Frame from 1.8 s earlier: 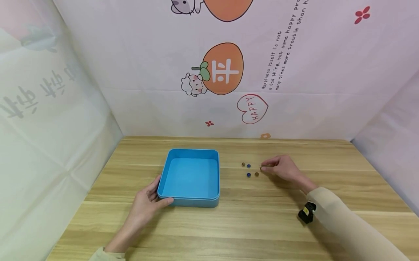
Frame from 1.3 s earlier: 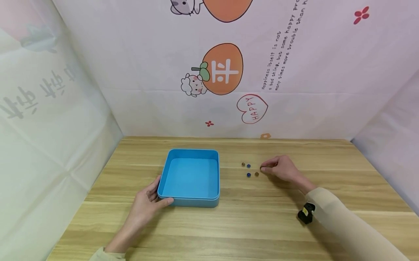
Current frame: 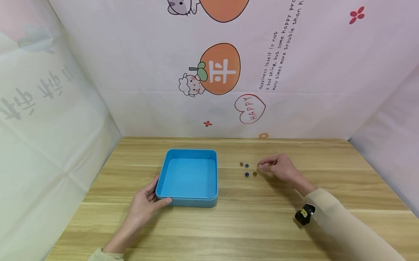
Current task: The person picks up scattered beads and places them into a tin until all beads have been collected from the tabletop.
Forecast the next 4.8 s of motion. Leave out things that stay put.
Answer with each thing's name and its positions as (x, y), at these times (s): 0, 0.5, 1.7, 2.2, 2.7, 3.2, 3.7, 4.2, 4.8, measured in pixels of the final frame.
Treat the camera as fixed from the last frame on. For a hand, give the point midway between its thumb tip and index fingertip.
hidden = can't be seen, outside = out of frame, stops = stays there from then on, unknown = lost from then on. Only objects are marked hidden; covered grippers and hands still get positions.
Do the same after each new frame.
small brown bead: (258, 166) (257, 165) (240, 160) (231, 158) (221, 158) (213, 158) (201, 160) (190, 163) (184, 169)
right hand: (263, 166) (262, 166) (245, 162) (236, 160) (226, 159) (217, 159) (205, 162) (195, 165) (188, 169)

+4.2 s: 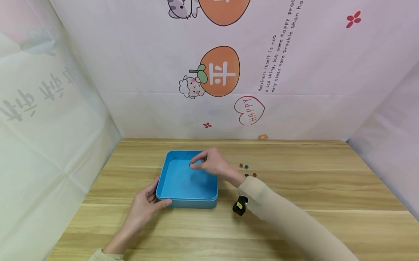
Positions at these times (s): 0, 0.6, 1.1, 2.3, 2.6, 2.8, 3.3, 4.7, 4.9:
small brown bead: (191, 165) (184, 170) (185, 181) hidden hidden hidden hidden hidden hidden
right hand: (195, 166) (188, 170) (193, 166) (255, 167) (259, 171) (259, 173) (258, 175) (258, 170) (258, 169)

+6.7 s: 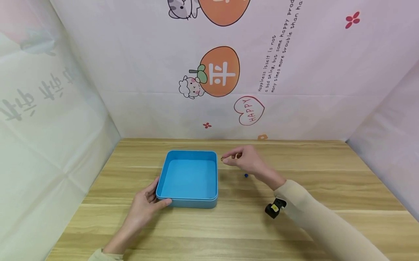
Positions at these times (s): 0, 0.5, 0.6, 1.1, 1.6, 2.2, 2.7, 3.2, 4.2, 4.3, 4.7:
small brown bead: (222, 159) (208, 159) (204, 160) (189, 165) (185, 170) (184, 181) (184, 181) (184, 181) (184, 181) (184, 181) hidden
right hand: (227, 161) (212, 160) (209, 161) (194, 166) (189, 169) (187, 168) (227, 156) (250, 162) (251, 168) stops

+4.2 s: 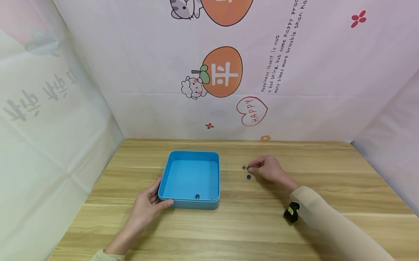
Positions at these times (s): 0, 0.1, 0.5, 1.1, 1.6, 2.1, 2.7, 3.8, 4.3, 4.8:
small blue bead: (249, 168) (249, 168) (249, 168) (249, 167) (244, 162) (235, 159) (221, 159) (200, 164) (190, 168) (185, 172)
right hand: (253, 169) (253, 169) (253, 169) (253, 167) (249, 162) (240, 160) (227, 160) (205, 164) (196, 168) (190, 171)

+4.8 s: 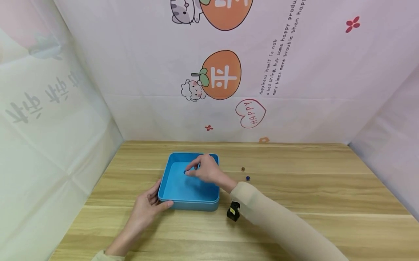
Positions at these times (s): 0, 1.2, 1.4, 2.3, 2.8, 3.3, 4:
small blue bead: (185, 172) (196, 189) (196, 189) (196, 189) (196, 189) (196, 189) hidden
right hand: (190, 172) (228, 161) (237, 166) (254, 178) (251, 179) (251, 179) (249, 174)

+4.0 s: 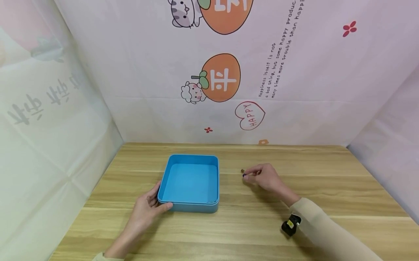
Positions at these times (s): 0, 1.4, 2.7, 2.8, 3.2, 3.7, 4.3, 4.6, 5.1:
small dark blue bead: (244, 175) (225, 168) (205, 165) (203, 164) (198, 166) (191, 168) (186, 172) (186, 173) (191, 187)
right hand: (248, 176) (230, 169) (209, 166) (207, 165) (201, 166) (195, 168) (191, 172) stops

